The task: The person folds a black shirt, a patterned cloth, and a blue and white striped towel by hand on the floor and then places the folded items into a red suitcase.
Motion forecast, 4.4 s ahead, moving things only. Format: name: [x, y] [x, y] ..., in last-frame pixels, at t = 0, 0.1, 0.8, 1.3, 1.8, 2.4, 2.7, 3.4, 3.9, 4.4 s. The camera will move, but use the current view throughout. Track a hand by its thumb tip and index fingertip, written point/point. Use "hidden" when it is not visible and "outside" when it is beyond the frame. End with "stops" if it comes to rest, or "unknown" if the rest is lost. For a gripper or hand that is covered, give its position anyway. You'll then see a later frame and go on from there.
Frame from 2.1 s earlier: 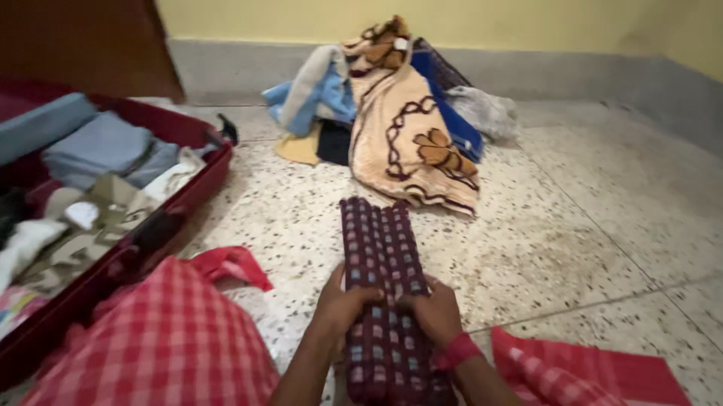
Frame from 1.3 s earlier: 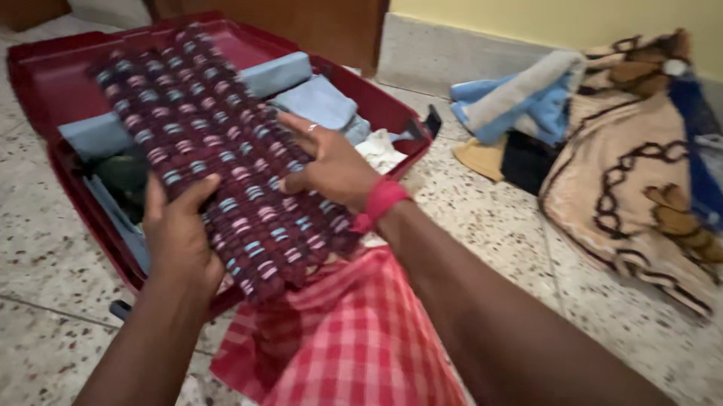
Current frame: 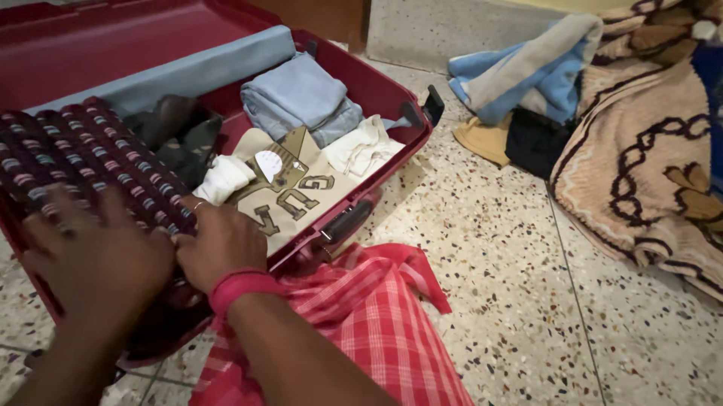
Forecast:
folded maroon patterned cloth: [113, 192] [109, 198] [113, 198] [131, 212] [123, 214] [132, 206] [88, 205] [247, 301] hidden hidden
left hand: [153, 236]/[103, 198] [165, 242]/[132, 212] [174, 222]/[138, 199] [122, 198]/[76, 157] [139, 193]/[81, 156] [104, 181]/[36, 140] [139, 230]/[100, 194] [705, 266]/[642, 193] outside outside
right hand: [178, 239]/[183, 200] [182, 241]/[186, 204] [196, 282]/[194, 243] [149, 280]/[151, 249] [122, 295]/[138, 246] [115, 297]/[132, 247] [123, 284]/[134, 239] [682, 303]/[705, 237] outside outside

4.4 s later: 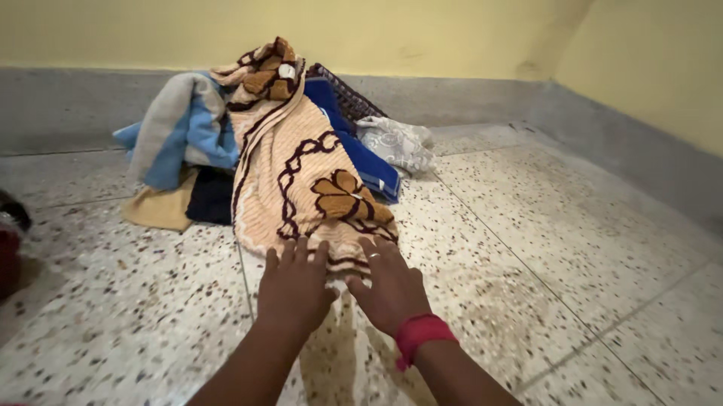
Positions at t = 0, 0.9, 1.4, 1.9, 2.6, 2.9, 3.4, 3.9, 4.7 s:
blue and white striped towel: [181, 130] [181, 130] [181, 130] [181, 130] [182, 129] [177, 157] [159, 180] [166, 317] [99, 316]
left hand: [336, 292]/[321, 241] [285, 219]/[267, 205] [168, 196]/[142, 163] [166, 186]/[157, 182] [169, 182]/[166, 184] [155, 212]/[149, 224] [185, 268]/[172, 262] outside [278, 318]/[248, 308]
right hand: [351, 280]/[366, 241] [304, 244]/[312, 208] [169, 207]/[163, 174] [155, 202]/[155, 170] [166, 203]/[176, 200] [168, 209]/[178, 204] [202, 226]/[199, 243] [248, 385]/[259, 380] outside/[275, 335]

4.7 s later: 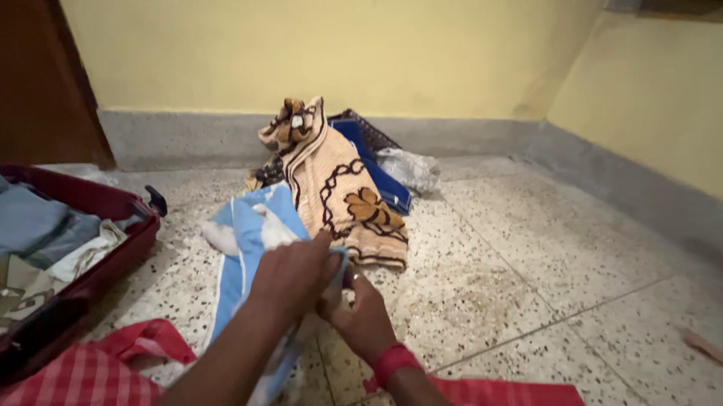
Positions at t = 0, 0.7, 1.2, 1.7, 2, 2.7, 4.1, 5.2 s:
blue and white striped towel: [254, 254] [341, 199] [345, 160] [379, 85] [391, 62] [402, 49] [377, 121] [369, 132]
left hand: [337, 258]/[322, 255] [329, 97]/[305, 106] outside outside outside outside [341, 16]/[316, 26] [357, 45]/[333, 57]
right hand: [319, 299]/[332, 272] [399, 91]/[411, 71] outside outside outside outside outside [457, 1]/[449, 1]

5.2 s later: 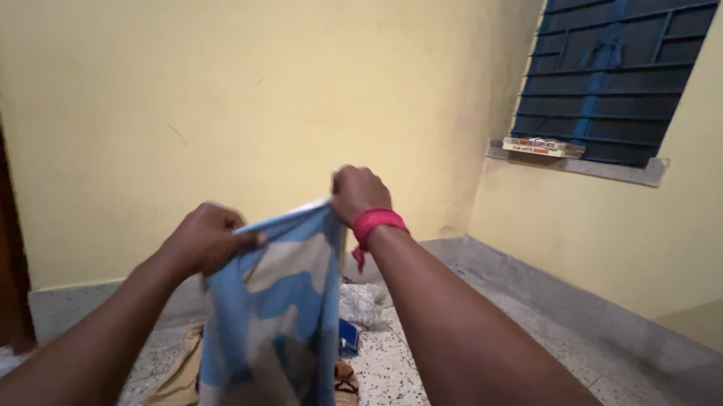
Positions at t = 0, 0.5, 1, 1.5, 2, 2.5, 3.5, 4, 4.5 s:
blue and white striped towel: [277, 310] [288, 311] [282, 325] [314, 322] [306, 293] [322, 295] [311, 295] [311, 299] [314, 312]
left hand: [261, 241]/[242, 248] [254, 231]/[241, 232] [272, 213]/[258, 215] [290, 196]/[280, 203] [279, 185]/[282, 207] [279, 216]/[262, 241] [291, 178]/[279, 193] [286, 214]/[282, 226] [289, 250]/[282, 259]
right hand: [340, 202]/[335, 200] [326, 217]/[313, 213] [295, 227]/[285, 217] [284, 203]/[286, 202] [304, 181]/[315, 182] [331, 179]/[340, 171] [312, 190]/[295, 173] [333, 203]/[316, 183] [325, 247]/[331, 245]

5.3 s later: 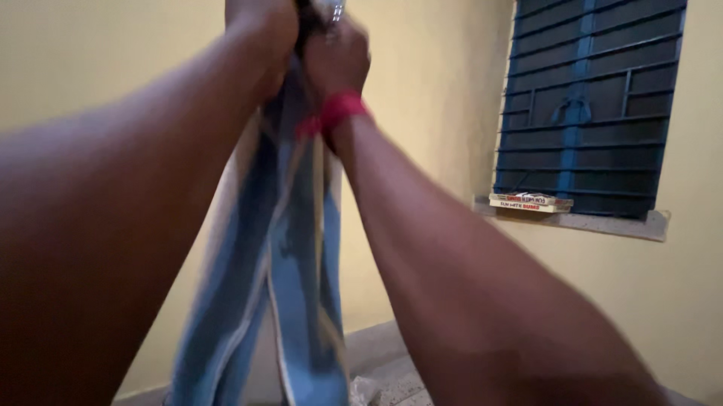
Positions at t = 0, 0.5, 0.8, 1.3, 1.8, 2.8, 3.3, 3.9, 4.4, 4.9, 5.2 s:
blue and white striped towel: [277, 259] outside outside outside outside outside outside outside outside outside outside
left hand: [282, 17]/[289, 41] [253, 329]/[245, 333] outside outside outside outside outside outside outside outside outside
right hand: [313, 50]/[311, 53] [271, 347]/[263, 322] outside outside outside outside outside outside outside outside outside

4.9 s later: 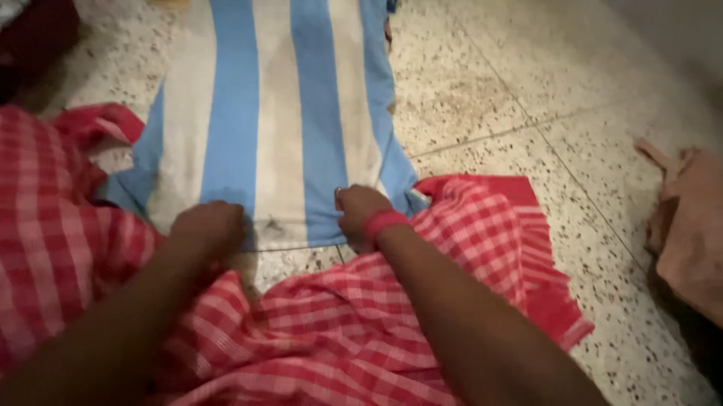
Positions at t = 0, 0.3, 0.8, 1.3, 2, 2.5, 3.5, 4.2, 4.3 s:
blue and white striped towel: [277, 118] [271, 150] [278, 136] [279, 99] [275, 98] [280, 107] [276, 123] [262, 121] [262, 117]
left hand: [234, 247]/[231, 238] [216, 276]/[215, 266] [221, 281]/[210, 283] [245, 185]/[223, 155] [234, 138]/[195, 121] [191, 110]/[166, 106] [217, 102]/[231, 128] [120, 103]/[107, 87] [134, 108]/[118, 93]
right hand: [344, 224]/[340, 212] [349, 265]/[350, 252] [339, 273]/[353, 269] [301, 175]/[308, 149] [331, 134]/[342, 111] [313, 143]/[321, 118] [304, 145]/[312, 121] [240, 116]/[243, 92] [176, 119]/[174, 96]

